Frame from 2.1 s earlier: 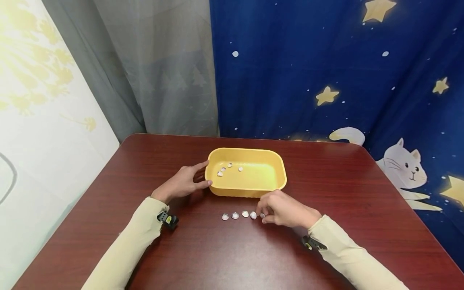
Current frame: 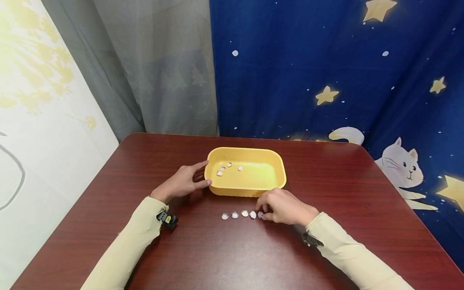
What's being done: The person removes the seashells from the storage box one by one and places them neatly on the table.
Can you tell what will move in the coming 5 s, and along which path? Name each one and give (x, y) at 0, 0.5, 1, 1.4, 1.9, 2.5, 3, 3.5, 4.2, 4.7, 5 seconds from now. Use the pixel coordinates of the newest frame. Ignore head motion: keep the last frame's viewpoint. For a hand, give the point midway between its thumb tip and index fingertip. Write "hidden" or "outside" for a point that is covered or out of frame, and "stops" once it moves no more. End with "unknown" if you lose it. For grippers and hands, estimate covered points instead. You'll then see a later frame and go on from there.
right hand: (255, 216) (251, 201) (244, 185) (240, 176) (237, 172) (237, 173) (239, 174) (238, 173) (238, 168) (240, 169) (241, 171)

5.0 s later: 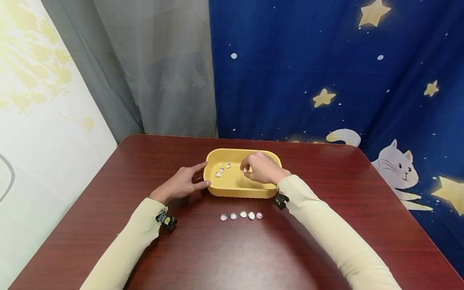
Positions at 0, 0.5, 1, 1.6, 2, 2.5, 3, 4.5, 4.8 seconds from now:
small white seashell: (245, 170) (243, 178) (238, 188) (235, 200) (233, 211) (227, 222) stops
right hand: (240, 172) (237, 180) (233, 190) (230, 203) (228, 215) (221, 226) (220, 227) (221, 175) (223, 170)

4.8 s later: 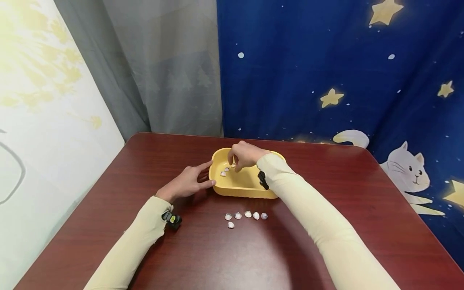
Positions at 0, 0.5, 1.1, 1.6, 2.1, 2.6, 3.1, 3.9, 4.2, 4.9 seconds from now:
small cream seashell: hidden hidden hidden hidden hidden (236, 167) (240, 163) (238, 179) (240, 195) (240, 222)
right hand: (228, 169) (228, 166) (232, 167) (231, 168) (230, 171) (234, 167) (234, 163) (233, 183) (235, 197) (236, 224)

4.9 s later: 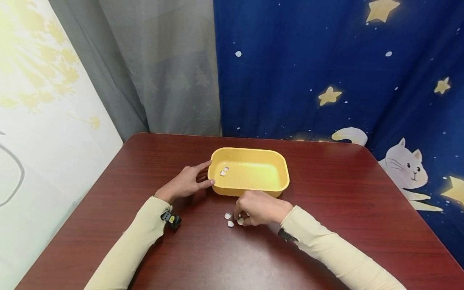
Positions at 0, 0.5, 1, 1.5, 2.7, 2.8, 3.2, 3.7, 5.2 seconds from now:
larger white seashell: (223, 173) (223, 173) (223, 173) (223, 173) hidden hidden (223, 175) (224, 173) (243, 196)
right hand: (236, 223) (236, 226) (233, 223) (230, 196) (218, 175) (219, 176) (218, 178) (218, 177) (239, 199)

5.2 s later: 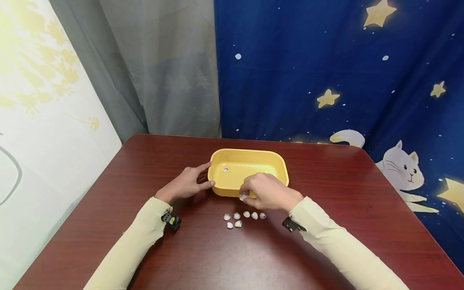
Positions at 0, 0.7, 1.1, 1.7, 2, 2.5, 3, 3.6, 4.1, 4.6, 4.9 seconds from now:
larger white seashell: (243, 197) (247, 219) (247, 223) stops
right hand: (239, 200) (244, 222) (246, 226) (246, 225) (244, 212) (233, 183) (231, 172) (225, 168) (223, 172) (223, 170) (227, 167)

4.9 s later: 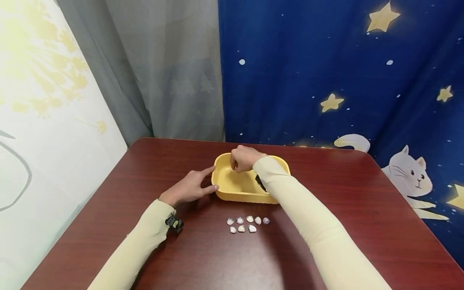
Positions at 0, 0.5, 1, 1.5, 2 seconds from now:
small pale lilac seashell: (234, 170) (244, 179) (260, 202) (263, 226) hidden
right hand: (230, 171) (241, 181) (255, 205) (263, 228) unknown

